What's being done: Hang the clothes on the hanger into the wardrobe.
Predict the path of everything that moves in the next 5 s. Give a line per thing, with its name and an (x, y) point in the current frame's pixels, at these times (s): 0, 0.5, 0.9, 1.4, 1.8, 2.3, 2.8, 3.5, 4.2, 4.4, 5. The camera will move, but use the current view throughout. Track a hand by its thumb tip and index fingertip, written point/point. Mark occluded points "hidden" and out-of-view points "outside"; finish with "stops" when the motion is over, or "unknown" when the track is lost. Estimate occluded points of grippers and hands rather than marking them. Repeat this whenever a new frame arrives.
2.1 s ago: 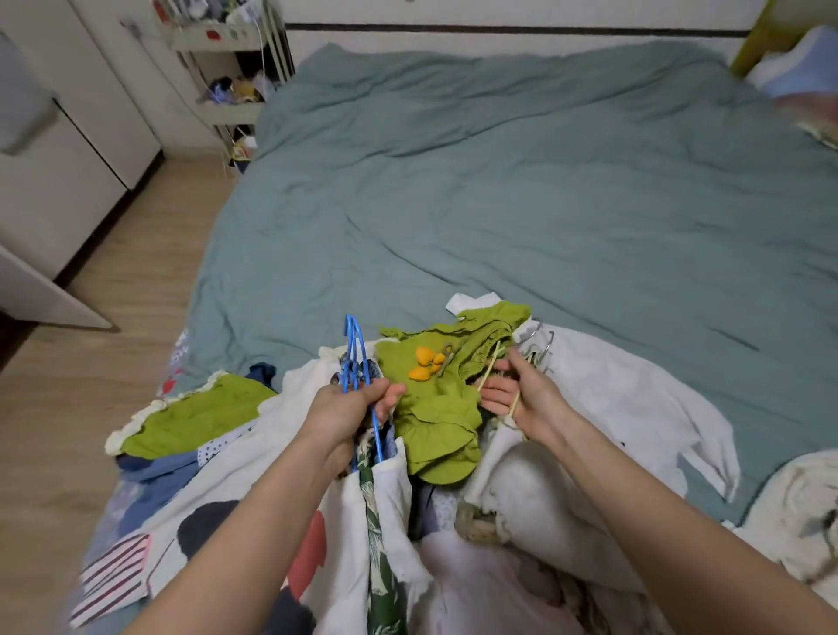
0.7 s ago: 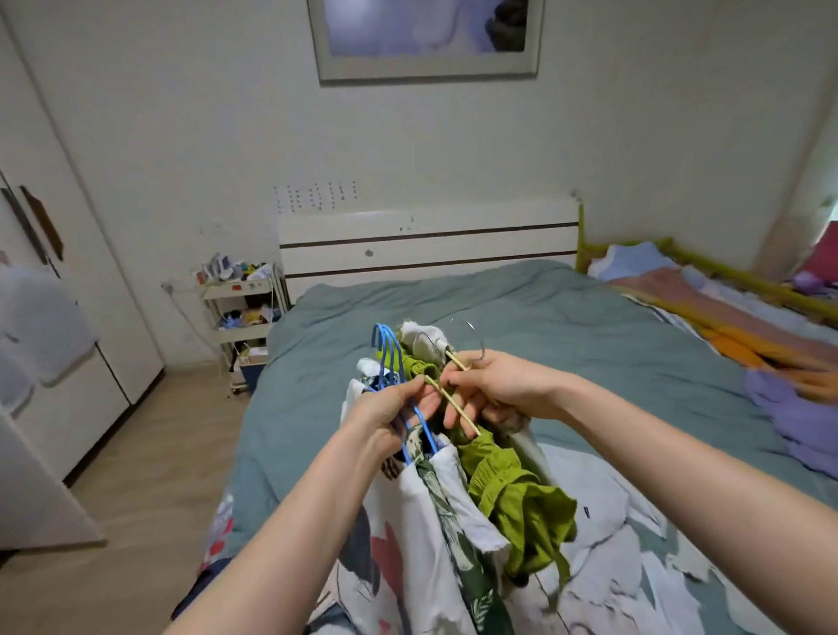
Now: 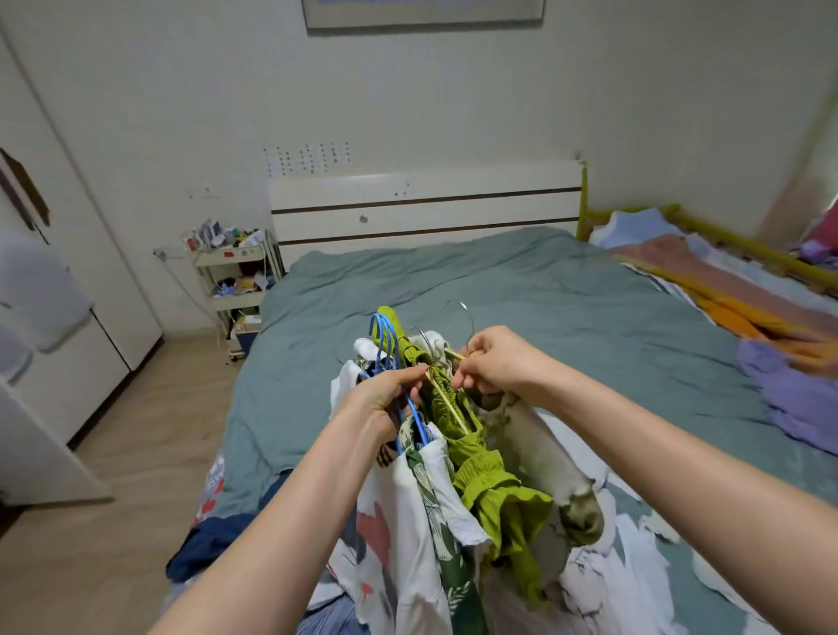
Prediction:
white and leaf-print clothes on blue hangers: (412, 524) (414, 525) (355, 510) outside hidden outside outside outside outside outside outside
green ruffled dress and cream top on yellow hangers: (498, 498) (486, 497) (452, 432) (63, 452) outside outside outside outside outside outside outside
left hand: (430, 370)/(429, 372) (434, 373)/(435, 379) (323, 331)/(318, 352) outside unknown
right hand: (472, 368)/(460, 374) (458, 394)/(464, 377) (439, 329)/(440, 316) outside outside outside outside outside outside outside outside

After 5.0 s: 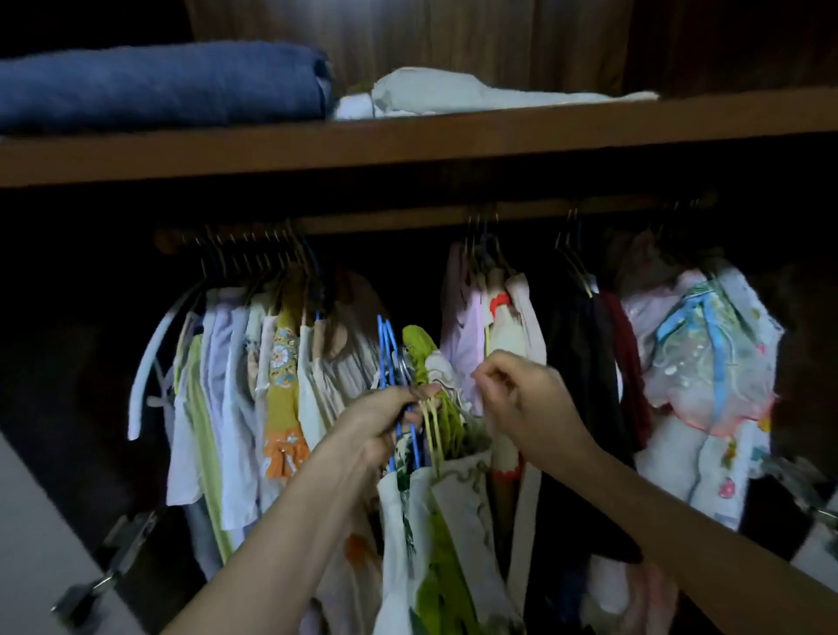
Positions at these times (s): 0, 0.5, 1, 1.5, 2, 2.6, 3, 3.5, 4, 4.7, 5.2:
white and leaf-print clothes on blue hangers: (403, 543) (421, 510) (421, 459) (472, 467) (482, 506) (441, 474) (431, 455) (430, 451) (435, 462) (452, 508) (428, 486)
green ruffled dress and cream top on yellow hangers: (458, 537) (468, 491) (472, 443) (526, 456) (554, 519) (499, 410) (493, 386) (489, 385) (495, 385) (499, 376) (499, 376)
bunch of lilac, cream and black clothes on hangers: (583, 393) (569, 411) (590, 377) (642, 446) (618, 572) stops
left hand: (436, 392)/(438, 395) (426, 367)/(430, 375) (431, 335)/(432, 342) (480, 341)/(491, 346) (497, 365)/(501, 379) (462, 361)/(468, 366) (450, 346)/(453, 347) (444, 342)/(447, 343) (452, 352)/(454, 354) (471, 365)/(478, 368) (460, 356)/(452, 370)
right hand: (480, 373)/(484, 392) (468, 359)/(469, 347) (500, 337)/(508, 313) (572, 360)/(585, 352) (547, 457)/(556, 440) (533, 335)/(539, 329) (523, 301)/(527, 300) (520, 293)/(519, 295) (529, 312)/(541, 310) (450, 464)/(478, 446) (448, 434)/(450, 436)

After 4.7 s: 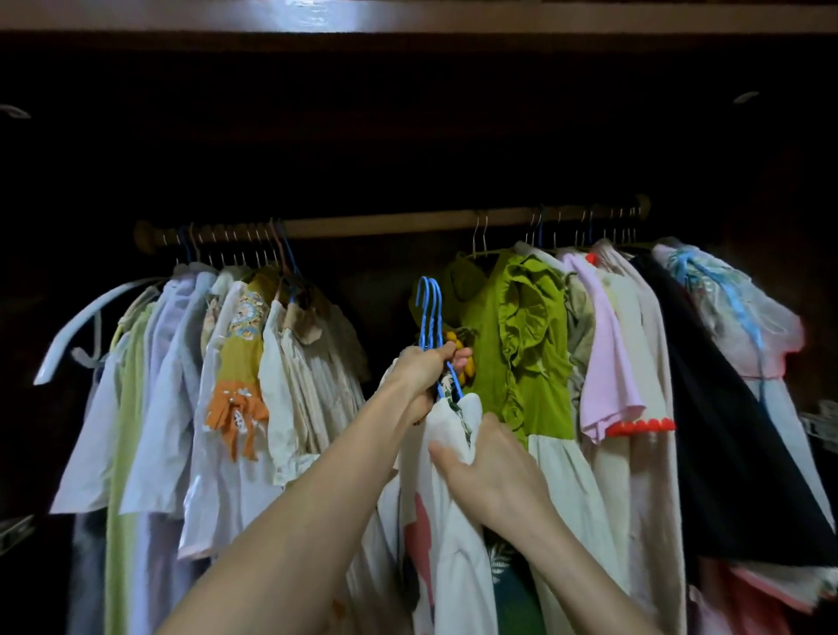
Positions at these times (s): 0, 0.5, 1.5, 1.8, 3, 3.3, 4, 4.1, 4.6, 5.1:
white and leaf-print clothes on blue hangers: (443, 517) (410, 488) (408, 419) (412, 422) (300, 413) (293, 437) (325, 411) stops
green ruffled dress and cream top on yellow hangers: (524, 399) (524, 399) (524, 399) (524, 399) (524, 399) (524, 399) (510, 317) (505, 335) (564, 356) (561, 293)
bunch of lilac, cream and black clothes on hangers: (655, 412) (655, 412) (655, 412) (655, 412) (655, 412) (655, 412) (641, 290) (645, 308) (720, 328) (691, 160)
bunch of white and pastel clothes on hangers: (223, 412) (223, 412) (223, 412) (223, 412) (166, 372) (148, 379) (195, 384) stops
left hand: (451, 347)/(459, 349) (439, 333)/(432, 351) (393, 300)/(403, 309) (390, 304)/(400, 305) (281, 324)/(256, 298) (262, 329)/(254, 293) (577, 393)/(503, 374) (579, 405)/(507, 382) (637, 394)/(625, 379) (568, 378)/(556, 384)
right hand: (435, 435)/(468, 427) (430, 404)/(433, 414) (397, 317)/(409, 325) (391, 315)/(416, 312) unknown

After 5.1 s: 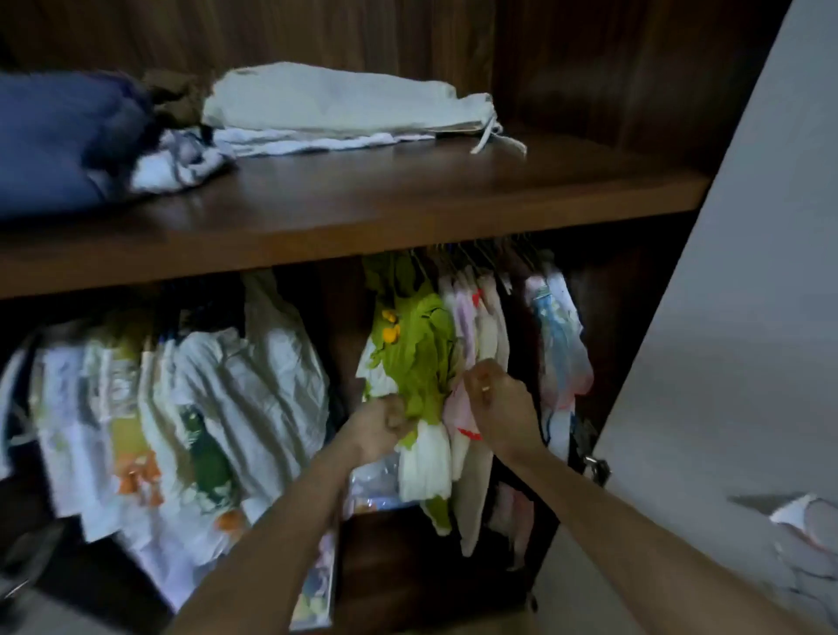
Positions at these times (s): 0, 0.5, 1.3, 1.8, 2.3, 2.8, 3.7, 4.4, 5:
left hand: (410, 430)/(404, 426) outside unknown
right hand: (468, 369)/(472, 382) outside unknown

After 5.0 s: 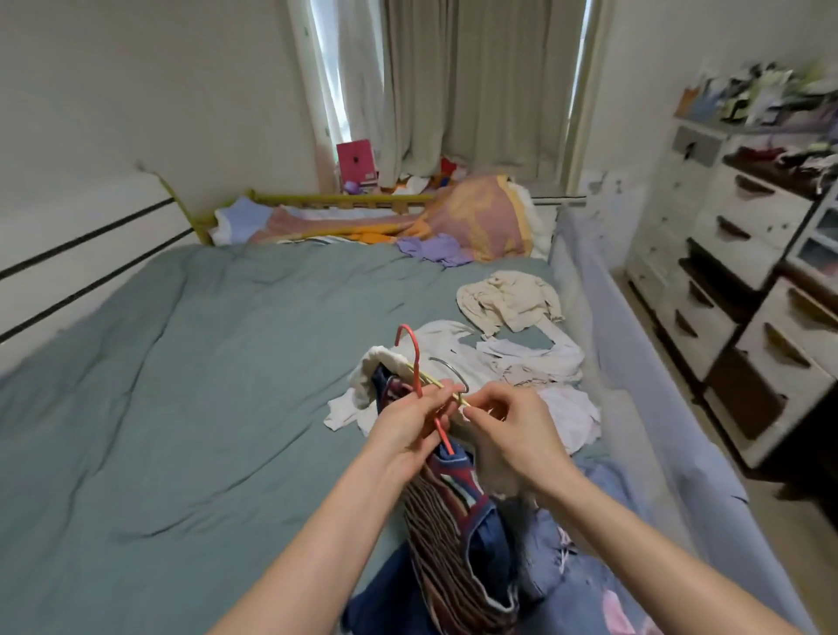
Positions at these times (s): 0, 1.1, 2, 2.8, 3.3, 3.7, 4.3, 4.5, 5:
striped vest with navy outfit on red hanger: (452, 537) outside outside (634, 492) (544, 466) (521, 496) (523, 499) (520, 498) (549, 484)
cream T-shirt on yellow hanger: (491, 465) outside outside (690, 446) (578, 434) (569, 455) (572, 454) (572, 455) (553, 435)
pale pink shirt on pink hanger: (570, 416) (570, 416) (570, 416) (570, 416) (570, 416) (570, 416) (550, 418) (549, 417) (535, 349)
left hand: (455, 392)/(460, 388) (478, 522)/(503, 522) outside (577, 365)/(579, 353) (513, 387)/(509, 378) (498, 404)/(494, 401) (498, 403)/(492, 402) (498, 406)/(490, 406) (479, 378)/(478, 365)
right hand: (462, 409)/(460, 414) outside outside (651, 410)/(629, 409) (544, 360)/(550, 364) (521, 406)/(513, 408) (521, 404)/(516, 410) (517, 398)/(514, 408) (480, 313)/(480, 318)

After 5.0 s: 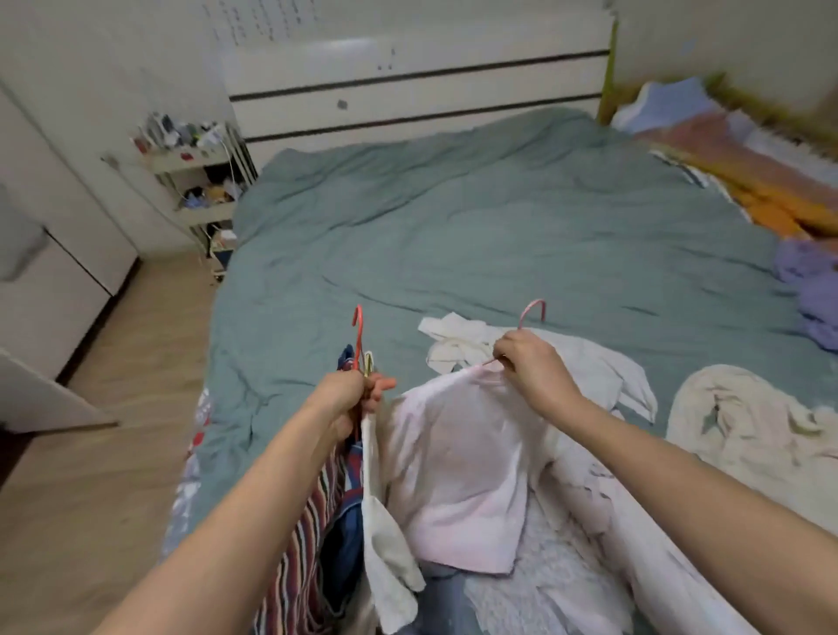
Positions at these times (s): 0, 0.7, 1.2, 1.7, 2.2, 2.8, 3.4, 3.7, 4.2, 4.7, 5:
striped vest with navy outfit on red hanger: (314, 537) (255, 482) (317, 544) (374, 508) (487, 468) (434, 419) outside outside outside outside outside
cream T-shirt on yellow hanger: (380, 537) (311, 461) (367, 519) (460, 414) (612, 386) (462, 362) outside outside outside outside outside
pale pink shirt on pink hanger: (465, 465) (493, 352) (401, 549) (490, 555) (629, 563) (500, 354) outside outside outside outside hidden
left hand: (367, 391)/(380, 381) (322, 279)/(351, 280) (409, 349)/(423, 355) (444, 335)/(438, 326) (590, 313)/(605, 313) (414, 296)/(428, 296) outside outside outside outside outside
right hand: (506, 364)/(502, 369) (468, 209)/(462, 218) (410, 315)/(401, 317) (406, 455)/(430, 411) (593, 410)/(586, 390) (468, 391)/(448, 376) outside outside outside outside outside

